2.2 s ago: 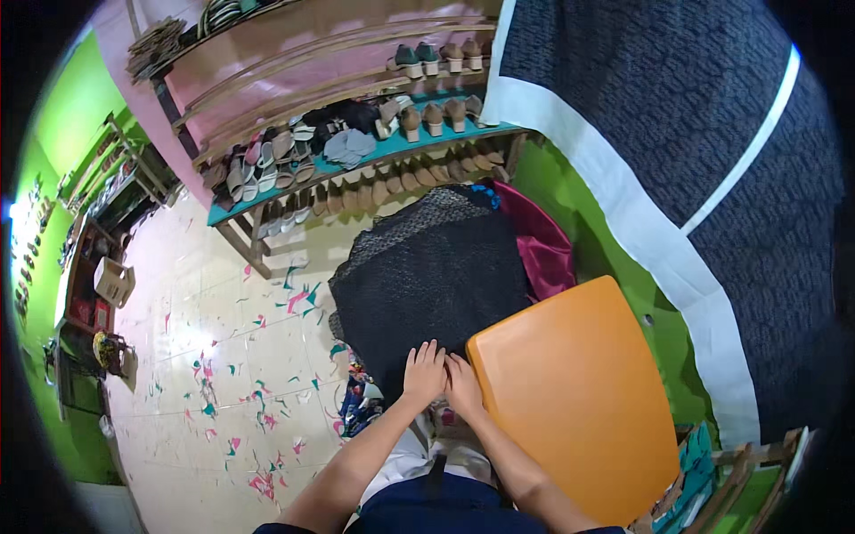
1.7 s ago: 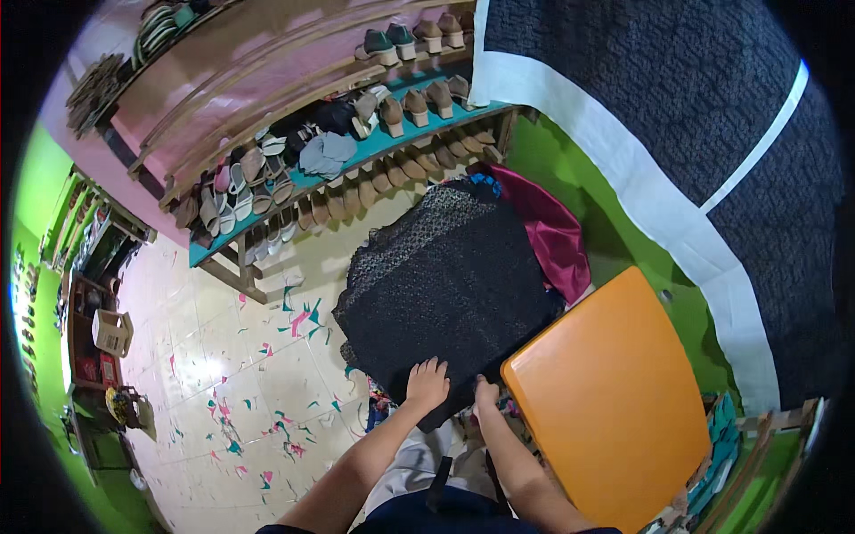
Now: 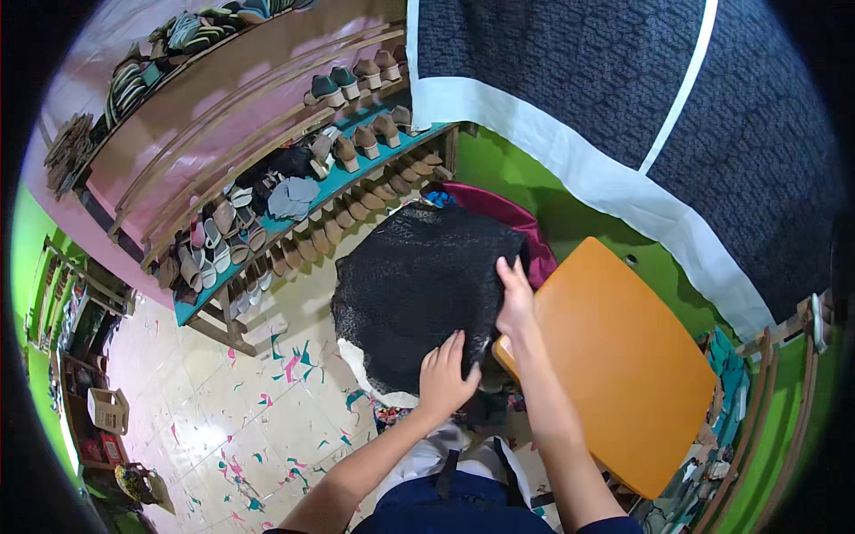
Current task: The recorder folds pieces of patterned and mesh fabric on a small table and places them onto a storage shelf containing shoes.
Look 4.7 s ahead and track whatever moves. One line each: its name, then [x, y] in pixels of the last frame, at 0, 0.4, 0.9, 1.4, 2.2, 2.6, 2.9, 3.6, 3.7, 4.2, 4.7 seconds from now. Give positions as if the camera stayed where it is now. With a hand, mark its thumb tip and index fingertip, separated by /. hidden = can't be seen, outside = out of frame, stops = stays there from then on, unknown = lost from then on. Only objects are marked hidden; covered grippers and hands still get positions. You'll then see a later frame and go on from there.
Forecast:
black mesh fabric: [425, 294] [618, 304] [656, 359] [646, 374] [653, 378] [656, 379] [659, 386] [656, 391] [652, 389] [677, 431] [653, 504]
left hand: [474, 367]/[458, 334] [565, 353]/[560, 317] [618, 411]/[627, 387] [630, 440]/[617, 435] [606, 370]/[592, 347] [610, 361]/[585, 335] [627, 387]/[614, 374] [615, 399]/[605, 375] [615, 395]/[603, 370] [648, 399]/[642, 366] [612, 474]/[612, 453]
right hand: [501, 258]/[496, 243] [726, 282]/[713, 269] [709, 394]/[703, 388] [690, 406]/[692, 400] [683, 430]/[682, 425] [681, 429]/[680, 425] [681, 429]/[680, 424] [677, 437]/[676, 432] [676, 438]/[676, 434] [724, 455]/[728, 448] [731, 502]/[742, 490]

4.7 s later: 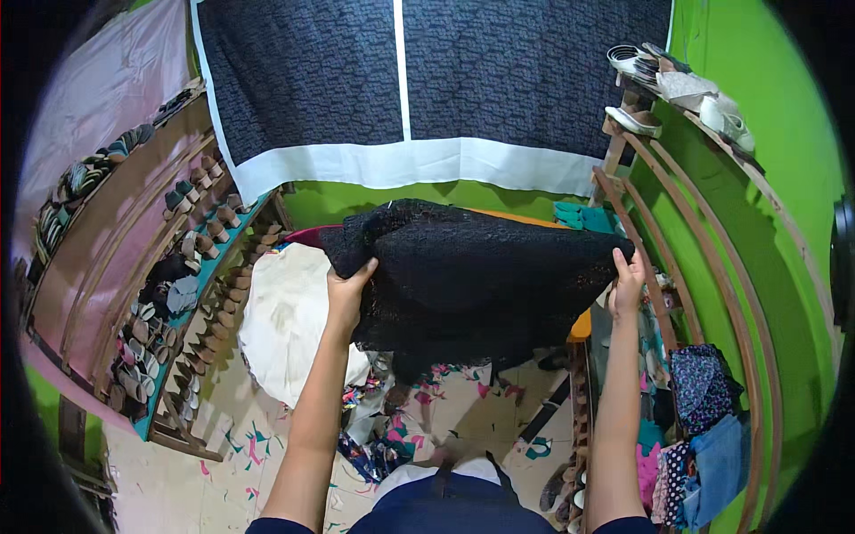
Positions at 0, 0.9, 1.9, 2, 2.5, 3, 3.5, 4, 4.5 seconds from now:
black mesh fabric: [474, 280] [506, 336] [504, 237] [496, 244] [498, 235] [492, 236] [485, 242] [483, 242] [480, 250]
left hand: [375, 259]/[369, 250] [387, 288]/[360, 269] [442, 190]/[429, 185] [439, 195]/[423, 193] [454, 203]/[441, 188] [461, 216]/[451, 203] [491, 269]/[484, 253] [486, 306]/[488, 291] [476, 310]/[477, 302]
right hand: [616, 250]/[619, 236] [658, 269]/[660, 260] [570, 196]/[577, 196] [560, 203]/[567, 203] [535, 207]/[540, 198] [522, 208]/[525, 198] [502, 257]/[500, 245] [502, 273]/[495, 260] [499, 274]/[494, 261]

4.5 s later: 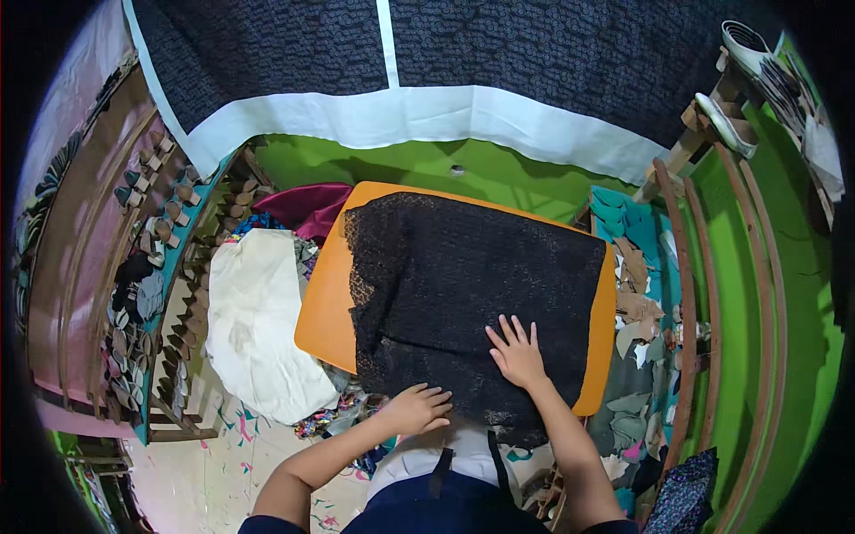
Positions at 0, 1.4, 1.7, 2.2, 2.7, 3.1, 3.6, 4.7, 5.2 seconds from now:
black mesh fabric: [470, 312] [484, 301] [486, 295] [504, 230] [474, 272] [454, 333] stops
left hand: [448, 421]/[453, 401] [408, 297]/[387, 291] [403, 280]/[396, 288] [386, 171]/[387, 171] [355, 307]/[348, 283] [365, 367]/[351, 347] [460, 334]/[454, 304] [453, 367]/[422, 350] [433, 367]/[397, 376]
right hand: [492, 351]/[488, 328] [577, 331]/[574, 325] [590, 307]/[586, 297] [641, 212]/[637, 200] [606, 316]/[606, 288] [560, 372]/[565, 354] [492, 330]/[505, 303] [473, 304]/[473, 277] [475, 292]/[488, 264]

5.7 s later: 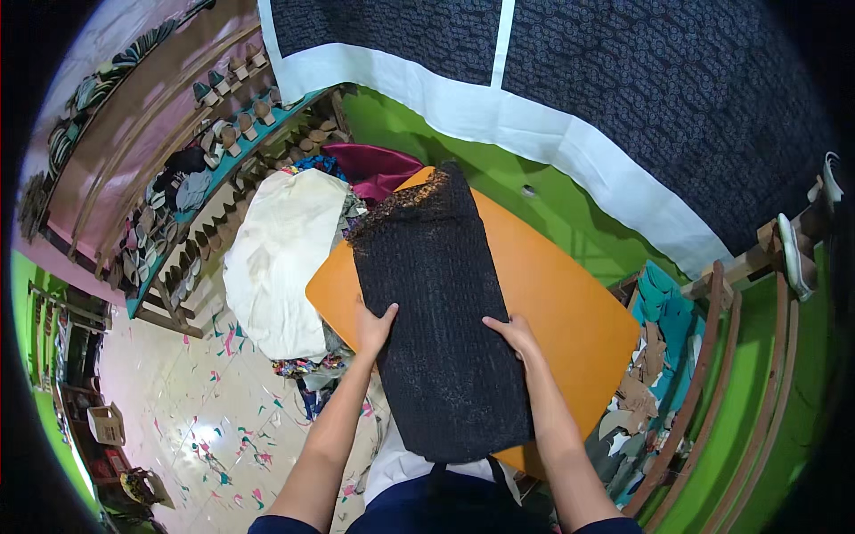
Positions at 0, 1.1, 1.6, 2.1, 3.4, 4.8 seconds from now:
black mesh fabric: [441, 318] [454, 171] [478, 151] [461, 269] [445, 290] [446, 291]
left hand: [394, 307]/[366, 290] [385, 187]/[386, 171] [399, 181]/[401, 169] [402, 228]/[403, 229] [389, 345]/[398, 326] [374, 349]/[396, 328]
right hand: [488, 321]/[497, 319] [530, 210]/[533, 191] [549, 192]/[553, 180] [517, 246]/[518, 247] unknown

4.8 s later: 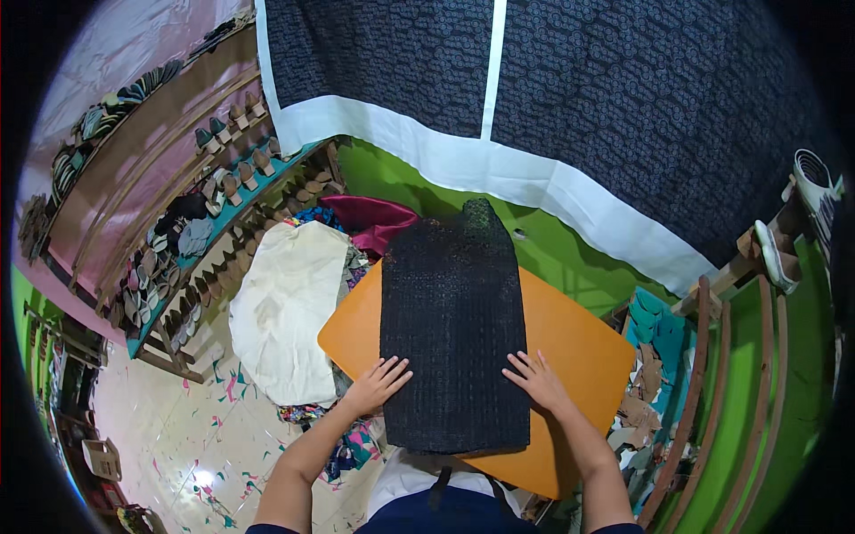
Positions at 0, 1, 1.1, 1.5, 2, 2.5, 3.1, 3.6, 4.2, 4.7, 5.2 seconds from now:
black mesh fabric: [454, 334] [448, 324] [448, 324] [448, 343] [454, 378] [461, 391] [458, 364] [469, 333] [450, 328] [485, 322] [492, 304]
left hand: [389, 390]/[410, 370] [399, 384]/[425, 377] [401, 383]/[425, 376] [406, 400]/[414, 393] [414, 438]/[423, 429] [395, 439]/[411, 432] [387, 410]/[398, 395] [398, 361]/[396, 349] [384, 347]/[383, 334] [415, 376]/[413, 349] [412, 320]/[408, 312]
right hand: [526, 383]/[503, 369] [502, 394]/[477, 383] [501, 394]/[476, 382] unknown

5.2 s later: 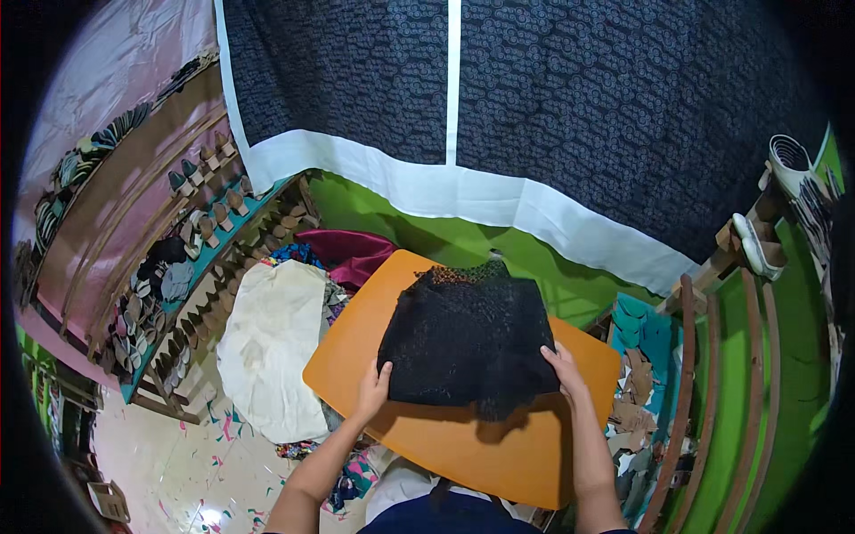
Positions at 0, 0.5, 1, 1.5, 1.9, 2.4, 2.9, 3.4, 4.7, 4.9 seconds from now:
black mesh fabric: [468, 340] [453, 331] [459, 323] [449, 331] [442, 334] [448, 333] [454, 325] [452, 323] [470, 357] [467, 348]
left hand: [391, 363]/[387, 354] [379, 351]/[372, 342] [399, 368]/[387, 346] [387, 354]/[378, 351] [383, 366]/[375, 362] [385, 372]/[376, 371] [433, 368]/[437, 344] [457, 360]/[459, 339] [481, 358]/[485, 371] [461, 339]/[477, 365]
right hand: [542, 351]/[540, 339] [518, 362]/[533, 330] [522, 356]/[526, 331] [520, 348]/[524, 328] [510, 359]/[516, 344] [455, 359]/[454, 334] unknown

